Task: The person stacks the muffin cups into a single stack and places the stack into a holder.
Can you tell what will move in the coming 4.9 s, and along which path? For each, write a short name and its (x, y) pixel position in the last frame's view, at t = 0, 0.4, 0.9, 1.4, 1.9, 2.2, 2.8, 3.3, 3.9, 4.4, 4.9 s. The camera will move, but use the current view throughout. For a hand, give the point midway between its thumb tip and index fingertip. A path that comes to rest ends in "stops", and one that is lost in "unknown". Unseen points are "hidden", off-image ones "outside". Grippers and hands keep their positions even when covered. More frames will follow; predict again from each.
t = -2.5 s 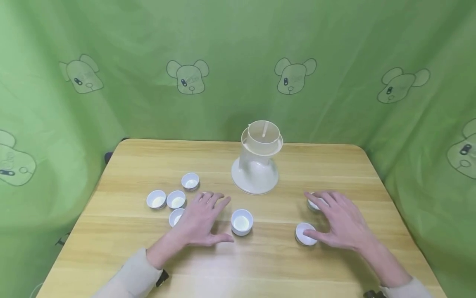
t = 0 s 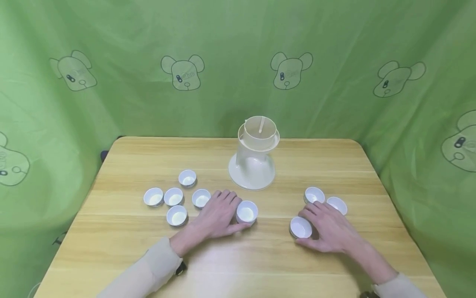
white muffin cup: (300, 228) (295, 222) (288, 215) (281, 207) (277, 204) (273, 204) (266, 206) (263, 207) (261, 207) stops
right hand: (309, 228) (305, 223) (296, 215) (290, 208) (285, 205) (282, 204) (275, 206) (271, 207) (270, 207) (268, 207) (267, 209)

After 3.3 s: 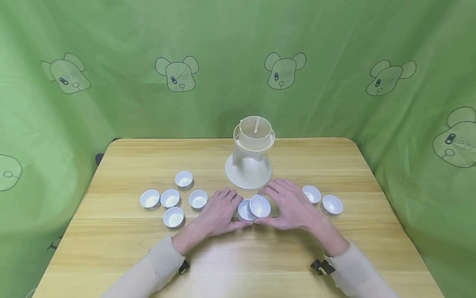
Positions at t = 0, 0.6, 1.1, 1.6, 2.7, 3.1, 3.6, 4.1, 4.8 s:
white muffin cup: (260, 206) (258, 207) (256, 207) (254, 207) (250, 209) stops

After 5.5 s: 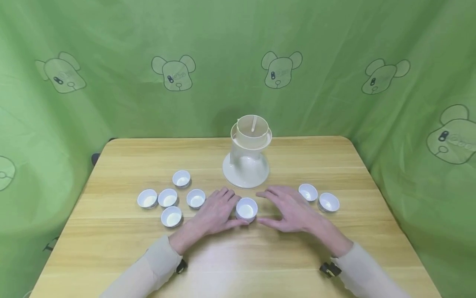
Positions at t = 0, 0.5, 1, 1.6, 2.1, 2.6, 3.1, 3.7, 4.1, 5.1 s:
white muffin cup: (308, 193) (308, 193) (308, 193) (308, 193) (309, 193) (308, 194) (308, 194) (307, 195) (305, 194) (293, 191)
right hand: (269, 206) (287, 202) (304, 197) (315, 193) (318, 192) (319, 194) (318, 194) (317, 195) (315, 194) (302, 191)

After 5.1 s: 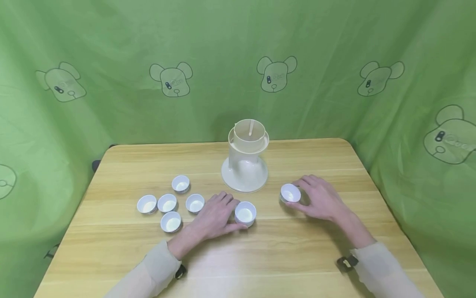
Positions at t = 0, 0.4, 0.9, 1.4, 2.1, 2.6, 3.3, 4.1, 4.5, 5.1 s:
white muffin cup: (290, 194) (282, 194) (271, 196) (261, 201) (248, 209) (246, 212) stops
right hand: (301, 194) (293, 194) (281, 196) (271, 203) (260, 210) (257, 213) (256, 213) (257, 212) (256, 211) (274, 209)

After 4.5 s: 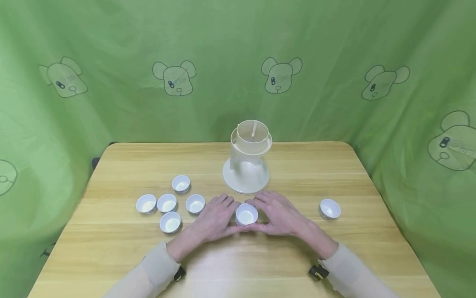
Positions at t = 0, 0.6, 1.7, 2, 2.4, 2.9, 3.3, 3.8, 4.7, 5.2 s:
white muffin cup: (330, 209) (330, 209) (330, 209) (330, 209) (330, 209) (330, 208) (328, 208) (317, 206) (287, 202) (273, 204)
right hand: (257, 214) (275, 212) (325, 205) (334, 204) (338, 206) (339, 209) (337, 208) (326, 207) (297, 202) (283, 206)

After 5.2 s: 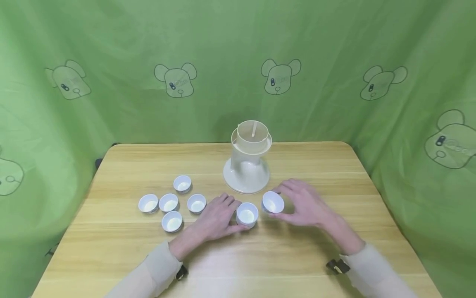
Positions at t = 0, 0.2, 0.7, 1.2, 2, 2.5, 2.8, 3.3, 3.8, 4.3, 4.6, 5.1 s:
white muffin cup: (273, 203) (266, 205) (254, 209) (250, 211) (250, 210) (248, 212) stops
left hand: (256, 216) (256, 216) (256, 216) (255, 216) (256, 216) (255, 216) (256, 215) (256, 216) (255, 216) (239, 211) (228, 207) (214, 205)
right hand: (283, 205) (276, 207) (264, 211) (259, 212) stops

